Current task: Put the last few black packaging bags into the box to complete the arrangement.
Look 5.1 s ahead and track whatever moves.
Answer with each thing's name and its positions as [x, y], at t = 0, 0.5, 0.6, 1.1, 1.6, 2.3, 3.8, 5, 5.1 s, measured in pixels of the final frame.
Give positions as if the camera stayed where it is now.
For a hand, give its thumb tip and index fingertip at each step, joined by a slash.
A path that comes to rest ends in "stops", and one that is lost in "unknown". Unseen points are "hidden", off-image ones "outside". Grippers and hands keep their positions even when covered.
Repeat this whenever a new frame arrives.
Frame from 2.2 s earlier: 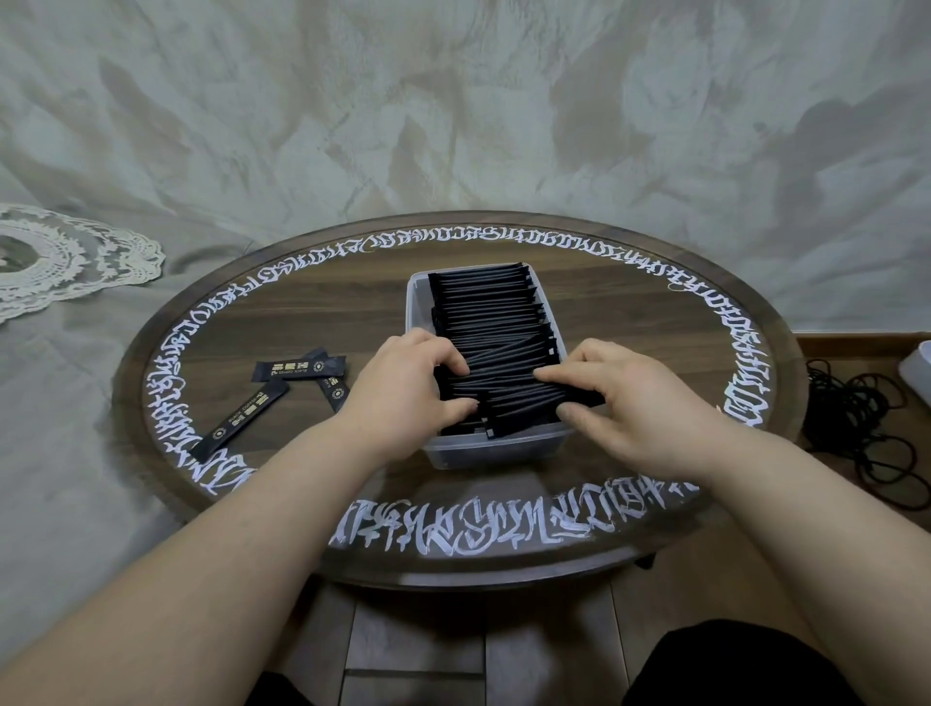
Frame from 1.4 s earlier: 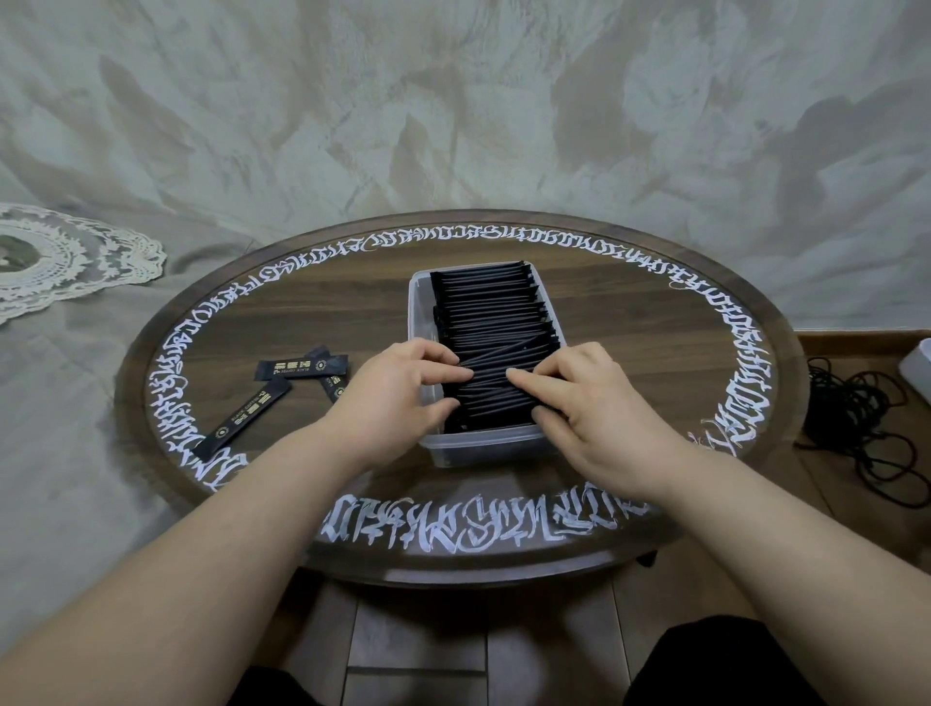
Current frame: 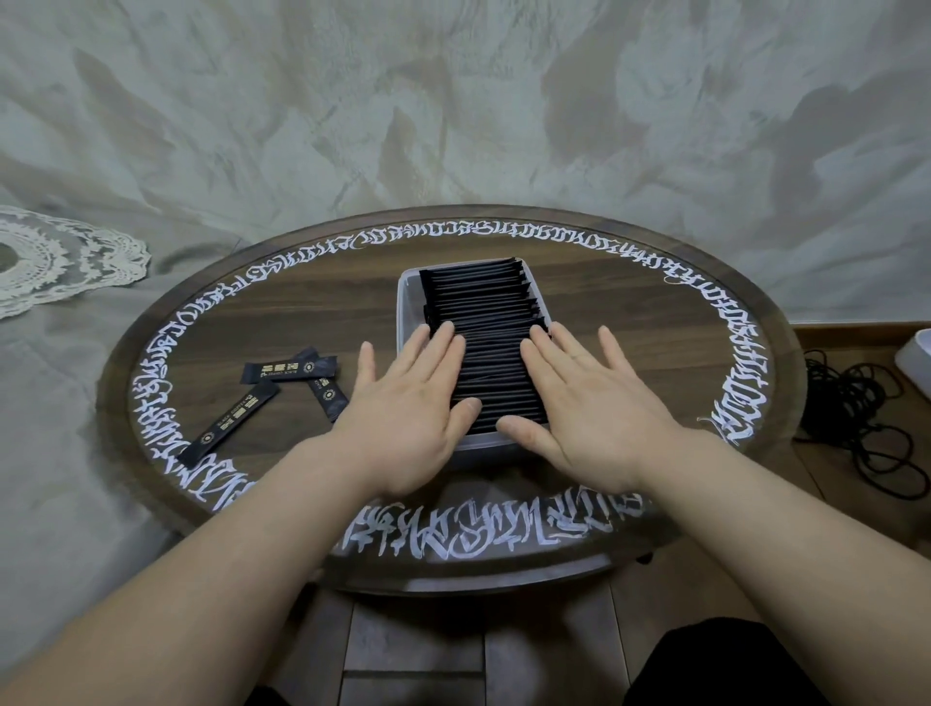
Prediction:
left hand: [474, 391]/[457, 328] [433, 357]/[410, 324] [445, 364]/[438, 337] [459, 375]/[438, 325] [475, 372]/[452, 314] [449, 301]/[427, 262] [451, 347]/[443, 299] [373, 332]/[389, 316] [377, 320]/[390, 308]
right hand: [505, 410]/[523, 330] [492, 436]/[492, 347] [491, 438]/[485, 357] [492, 374]/[507, 309] [485, 365]/[507, 299] [474, 303]/[492, 250] [474, 351]/[483, 293] [475, 377]/[484, 305] [479, 372]/[486, 303]

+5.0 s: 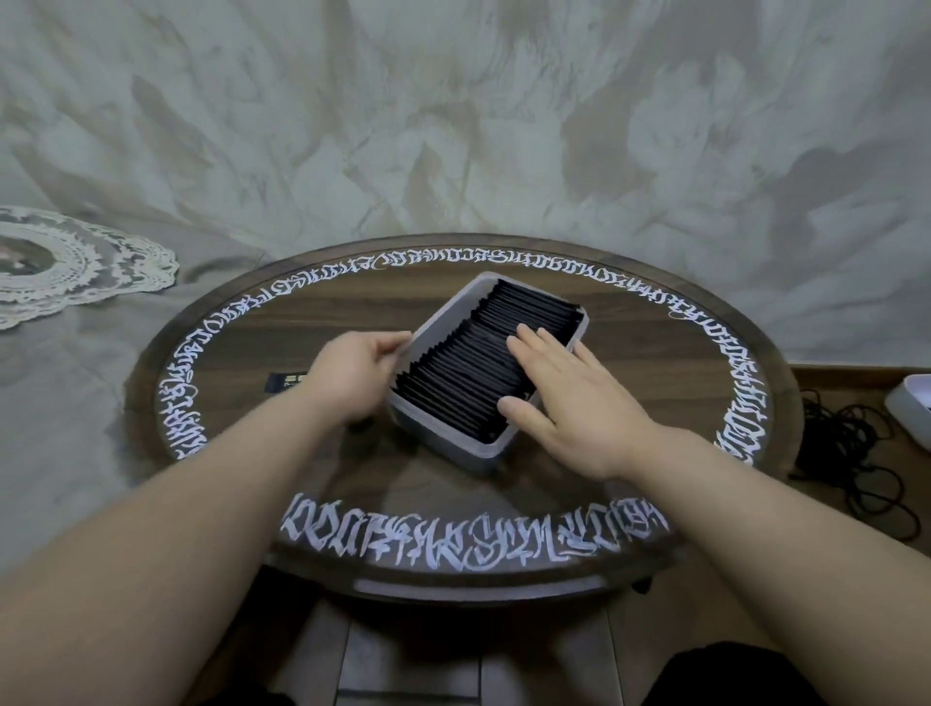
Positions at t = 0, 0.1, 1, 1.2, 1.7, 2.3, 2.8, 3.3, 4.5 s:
clear plastic box of black packets: [487, 368] [489, 368] [503, 380] stops
black packet with gold lettering: [252, 427] [252, 427] [252, 427] [252, 427] [252, 427] [255, 423] [265, 432] [300, 463] [501, 336]
black packet with gold lettering: [288, 381] [288, 381] [288, 381] [288, 381] [288, 381] [288, 381] [304, 414] [341, 473] [626, 318]
black packet with gold lettering: [365, 375] [365, 375] [365, 375] [365, 375] [365, 375] [316, 400] [287, 415] [294, 471] [499, 332]
left hand: [399, 349]/[413, 334] [402, 337]/[414, 327] [485, 379]/[470, 328] [481, 374]/[472, 318] [501, 398]/[486, 334] [258, 433]/[241, 388] [278, 429]/[259, 434] [305, 460]/[283, 476] [485, 345]/[497, 333]
right hand: [498, 395]/[507, 329] [502, 391]/[509, 328] [495, 381]/[511, 327] [503, 375]/[519, 320] [494, 378]/[500, 313] [301, 416]/[306, 362] [305, 424]/[324, 412] [325, 505]/[323, 457] [636, 338]/[633, 319]

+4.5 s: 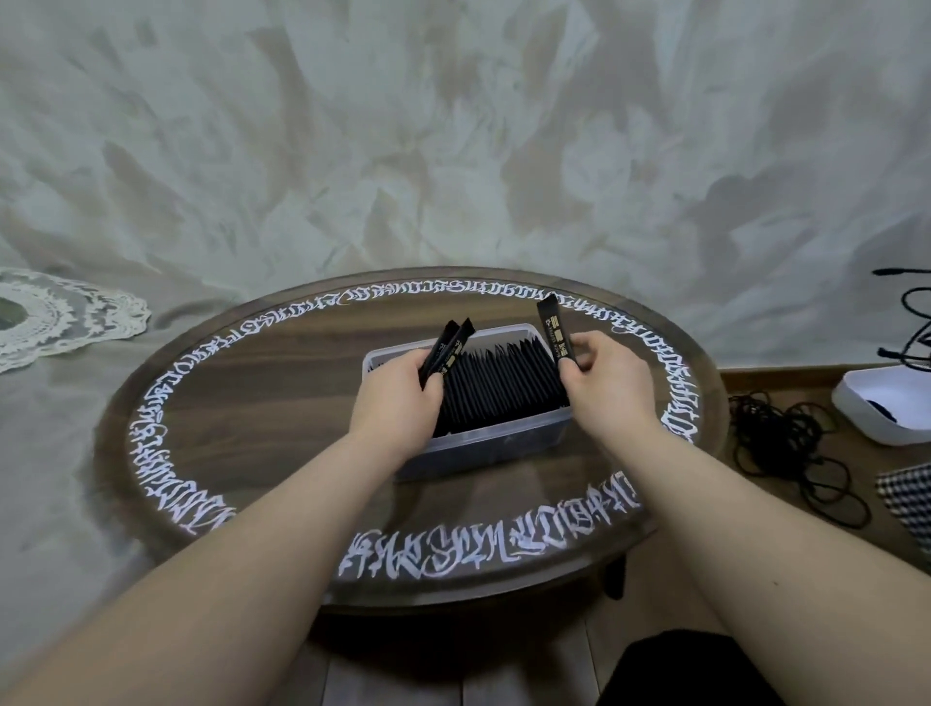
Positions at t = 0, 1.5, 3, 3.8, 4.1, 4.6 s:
black packet with gold lettering: [447, 358] hidden hidden [437, 395] [439, 391] [444, 383]
black packet with gold lettering: [557, 335] [505, 368] [509, 390] hidden hidden hidden
black packet with gold lettering: [436, 354] hidden hidden [427, 386] [442, 383] [440, 373]
left hand: [432, 367]/[444, 356] [464, 379]/[470, 343] [477, 397]/[493, 363] [433, 372]/[409, 338] [444, 396]/[423, 358] [384, 376]/[396, 366]
right hand: [566, 352]/[563, 335] [503, 375]/[502, 348] [495, 392]/[500, 361] [506, 380]/[507, 358] [481, 385]/[478, 364] [479, 374]/[472, 367]

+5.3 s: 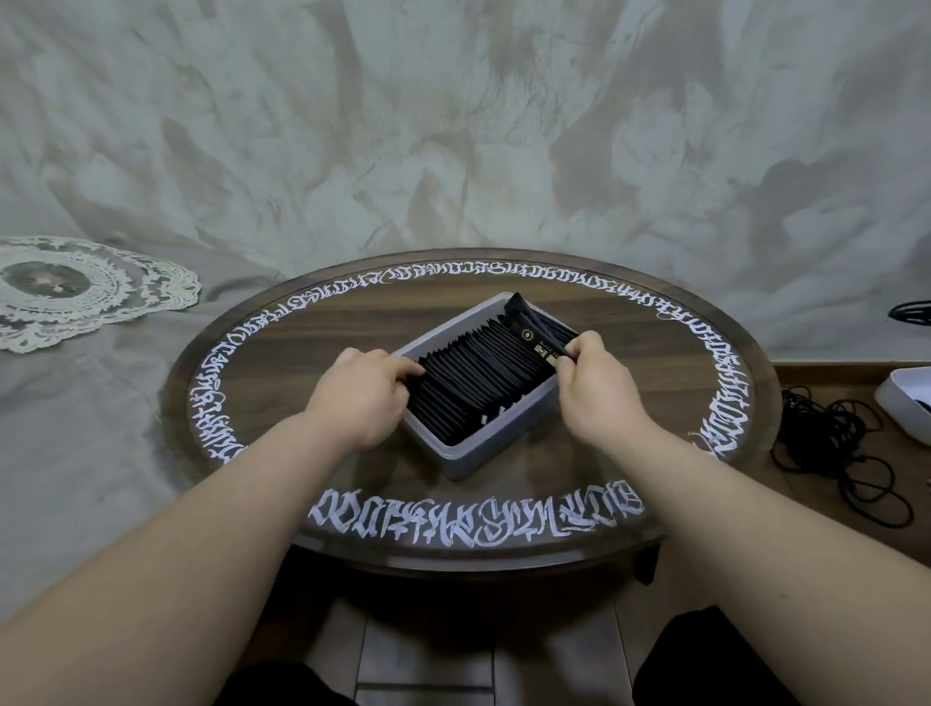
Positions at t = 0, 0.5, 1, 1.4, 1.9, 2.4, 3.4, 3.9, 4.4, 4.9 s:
black packet with gold lettering: [541, 344] [529, 327] [525, 340] [528, 325] [522, 321] [504, 336] [504, 340] hidden hidden hidden
black packet with gold lettering: [544, 330] [532, 318] [526, 329] [529, 316] [522, 314] [504, 332] [504, 336] hidden hidden hidden
left hand: [398, 374]/[422, 360] [405, 364]/[426, 369] [463, 349]/[470, 332] [459, 343]/[471, 346] [460, 344]/[470, 333] [460, 344]/[465, 326] [471, 348]/[481, 319] [481, 356]/[482, 321] [480, 351]/[459, 316] [480, 339]/[467, 302]
right hand: [560, 351]/[563, 358] [554, 333]/[556, 340] [553, 337]/[552, 342] [557, 326]/[558, 329] [550, 312]/[536, 308] [531, 323]/[526, 316] [536, 332]/[531, 330] [536, 353]/[517, 343] [509, 367]/[520, 324] [496, 339]/[519, 302]

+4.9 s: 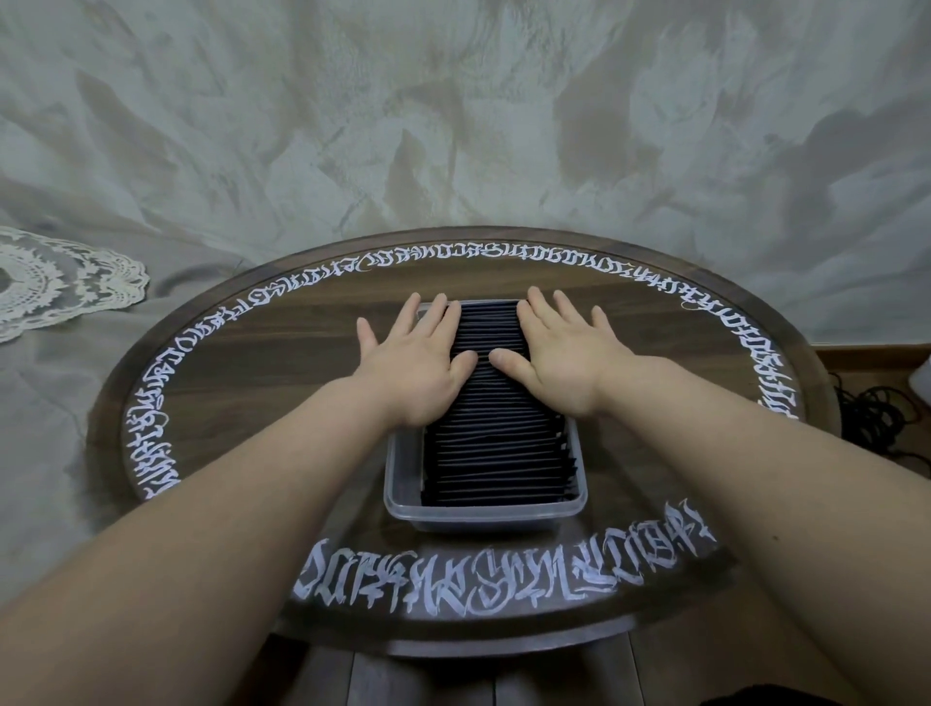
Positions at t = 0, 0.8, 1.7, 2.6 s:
clear plastic box of black packets: [484, 412] [484, 412] [438, 359] [461, 274]
left hand: [471, 345]/[456, 298] [468, 386]/[455, 332] [388, 396]/[342, 352] [396, 300]/[377, 255]
right hand: [491, 348]/[519, 296] [498, 396]/[512, 336] [479, 369]/[489, 307] [513, 290]/[542, 255]

